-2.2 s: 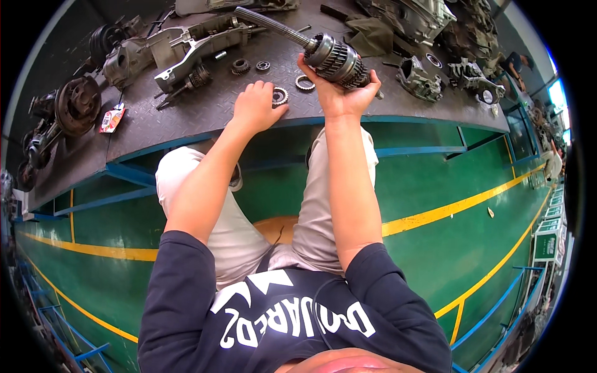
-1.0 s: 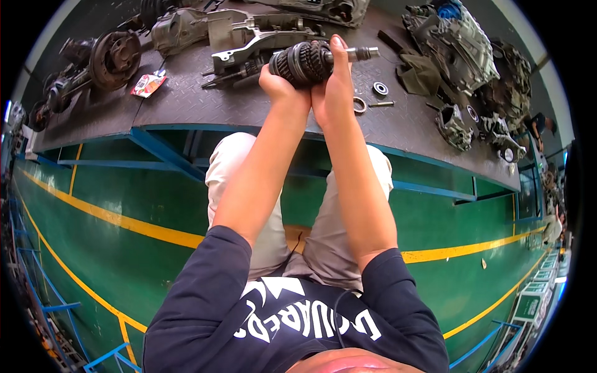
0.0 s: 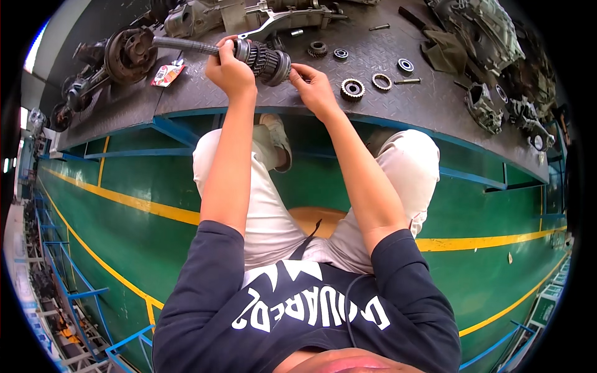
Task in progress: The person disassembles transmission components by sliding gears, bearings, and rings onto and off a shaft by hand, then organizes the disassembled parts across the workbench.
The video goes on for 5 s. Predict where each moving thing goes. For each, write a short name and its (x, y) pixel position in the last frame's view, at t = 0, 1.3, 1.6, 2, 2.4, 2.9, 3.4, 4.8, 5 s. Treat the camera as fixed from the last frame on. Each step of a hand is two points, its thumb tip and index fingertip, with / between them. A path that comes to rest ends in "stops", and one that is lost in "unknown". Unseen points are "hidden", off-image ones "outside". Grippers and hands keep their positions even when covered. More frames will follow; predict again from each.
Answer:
splined transmission shaft with gear stack: (246, 56) (297, 33) (292, 32) (292, 34) (300, 36) (298, 37) (289, 39) (291, 38) (298, 39)
left hand: (227, 43)/(237, 37) (303, 16)/(301, 19) (288, 14)/(301, 20) (288, 18)/(293, 18) (298, 29)/(301, 27) (294, 23)/(296, 24) (281, 23)/(288, 27) (288, 24)/(287, 24) (299, 26)/(291, 22)
right hand: (288, 72)/(286, 68) (287, 60)/(301, 25) (284, 57)/(298, 21) (285, 58)/(292, 27) (288, 61)/(296, 26) (290, 60)/(302, 21) (284, 63)/(297, 19) stops

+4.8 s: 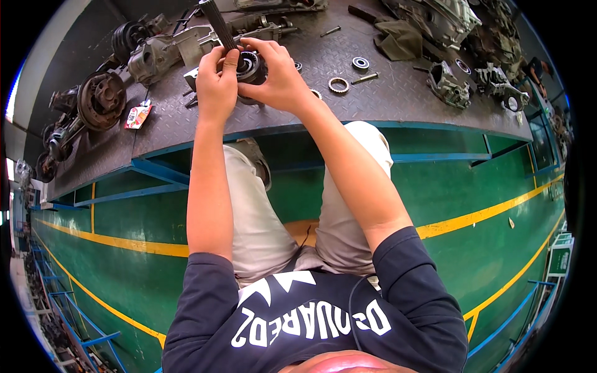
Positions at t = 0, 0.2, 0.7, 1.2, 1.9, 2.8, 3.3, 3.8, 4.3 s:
splined transmission shaft with gear stack: (243, 63) (249, 63) (250, 60) (232, 65) (212, 74) (217, 74) (220, 72) (226, 74) (229, 73)
left hand: (236, 51)/(237, 50) (246, 50)/(240, 47) (261, 48)/(245, 48) (237, 51)/(224, 53) (219, 64)/(212, 66) (224, 68)/(214, 70) (229, 67)/(218, 69) (233, 70)/(223, 70) (234, 70)/(224, 69)
right hand: (239, 86)/(244, 41) (239, 86)/(246, 41) (247, 87)/(249, 50) (275, 30)/(287, 8) outside outside outside stops

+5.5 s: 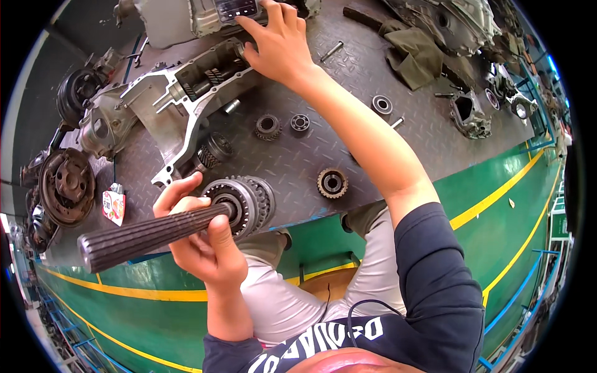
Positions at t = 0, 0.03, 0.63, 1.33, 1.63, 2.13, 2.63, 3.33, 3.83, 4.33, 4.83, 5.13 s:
splined transmission shaft with gear stack: (224, 208) (224, 208) (224, 211) (225, 211) (224, 211) (226, 211) (226, 211) (227, 207) (224, 208) (221, 209) (245, 206) (234, 206)
smartphone: (236, 7) (236, 7) (236, 7) (236, 7) (236, 7) (236, 7) (236, 7) outside outside stops
left hand: (219, 212)/(201, 197) (218, 212)/(201, 199) (213, 219)/(195, 205) (219, 218)/(195, 204) (218, 219)/(196, 204) (222, 218)/(199, 203) (222, 216)/(201, 201) (234, 210)/(215, 198) (246, 206)/(218, 201) (237, 206)/(213, 201) (260, 207)/(236, 202) (256, 206)/(229, 199)

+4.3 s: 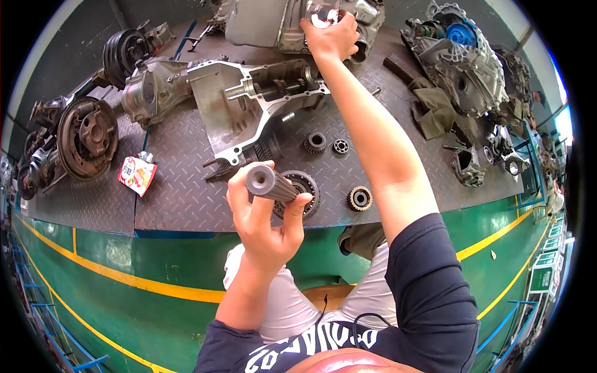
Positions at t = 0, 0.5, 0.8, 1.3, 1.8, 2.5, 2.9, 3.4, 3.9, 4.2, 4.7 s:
splined transmission shaft with gear stack: (291, 193) (311, 195) (303, 194) (304, 196) (307, 192) (302, 185) (298, 182) (298, 185) (278, 176) (276, 178) (269, 181)
smartphone: (324, 15) (324, 12) (323, 13) (325, 15) (324, 21) (333, 43) (333, 43) (335, 51) (342, 148) (325, 174) (315, 177)
left hand: (307, 193)/(285, 185) (323, 199)/(305, 190) (321, 196)/(300, 187) (307, 191)/(293, 181) (319, 190)/(302, 183) (303, 177)/(292, 166) (294, 175)/(287, 163) (295, 180)/(283, 166) (255, 163)/(249, 155) (258, 169)/(246, 156) (257, 169)/(252, 164)
right hand: (303, 22)/(342, 15) (302, 22)/(343, 17) (300, 22)/(340, 17) (295, 32)/(328, 9) (310, 35)/(320, 16) (368, 150)/(360, 124) (357, 96)/(345, 67) (337, 43)/(345, 7) (320, 60)/(326, 44) (313, 178)/(309, 141) (323, 198)/(319, 165)

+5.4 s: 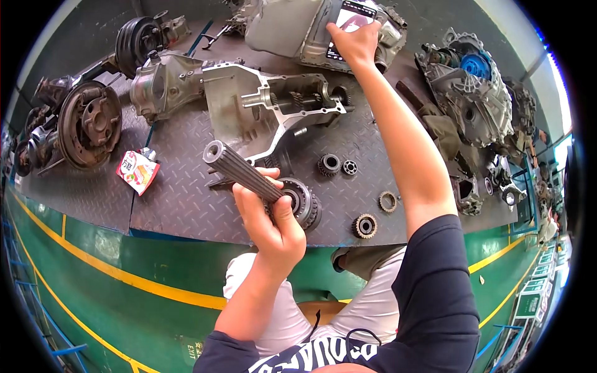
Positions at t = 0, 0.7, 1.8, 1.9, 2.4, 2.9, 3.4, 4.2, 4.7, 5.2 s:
splined transmission shaft with gear stack: (286, 200) (291, 200) (299, 203) (306, 203) (310, 203) (314, 204) (315, 203) (326, 202) (373, 168) (389, 171)
smartphone: (351, 29) (347, 32) (347, 27) (344, 31) (354, 34) (354, 37) (357, 39) (381, 76) hidden hidden
left hand: (283, 194)/(272, 181) (290, 193)/(277, 179) (294, 195)/(279, 181) (305, 199)/(287, 184) unknown
right hand: (329, 24)/(361, 22) (321, 34)/(360, 29) (313, 42)/(361, 25) (307, 48)/(346, 25) (323, 39)/(362, 21) (321, 45)/(368, 22) (323, 52)/(374, 27) (320, 229)/(317, 174) (356, 215)/(361, 173) (387, 207)/(395, 160)

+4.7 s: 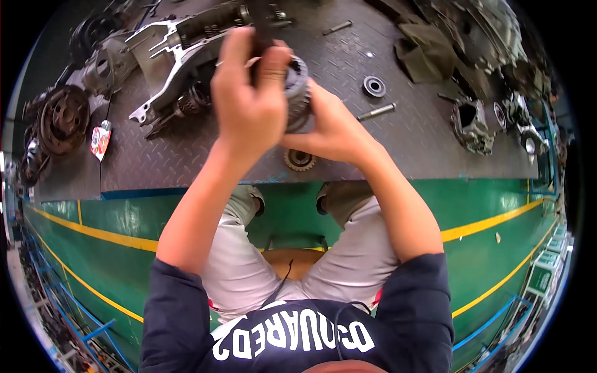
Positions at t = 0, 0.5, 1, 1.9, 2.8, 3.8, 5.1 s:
splined transmission shaft with gear stack: (280, 75) (295, 72) (294, 77) (300, 81) (292, 84) (292, 73) (300, 73)
brass synchronizer ring: (340, 122) (340, 122) (338, 120) (273, 15) (292, 85) (291, 73) (300, 75)
gear with brass-colored teeth: (299, 157) (299, 157) (299, 157) (299, 157) (299, 157) (299, 157) (368, 125)
left hand: (277, 45)/(276, 46) (308, 55)/(292, 44) (311, 60)/(300, 49) (350, 99)/(273, 32) (309, 110)/(299, 53) (316, 92)/(299, 56) (324, 95)/(301, 56)
right hand: (280, 141)/(284, 87) (322, 126)/(330, 63) (338, 140)/(345, 107) (278, 56)/outside (332, 66)/(320, 30) (323, 152)/(330, 115) (370, 118)/(368, 108)

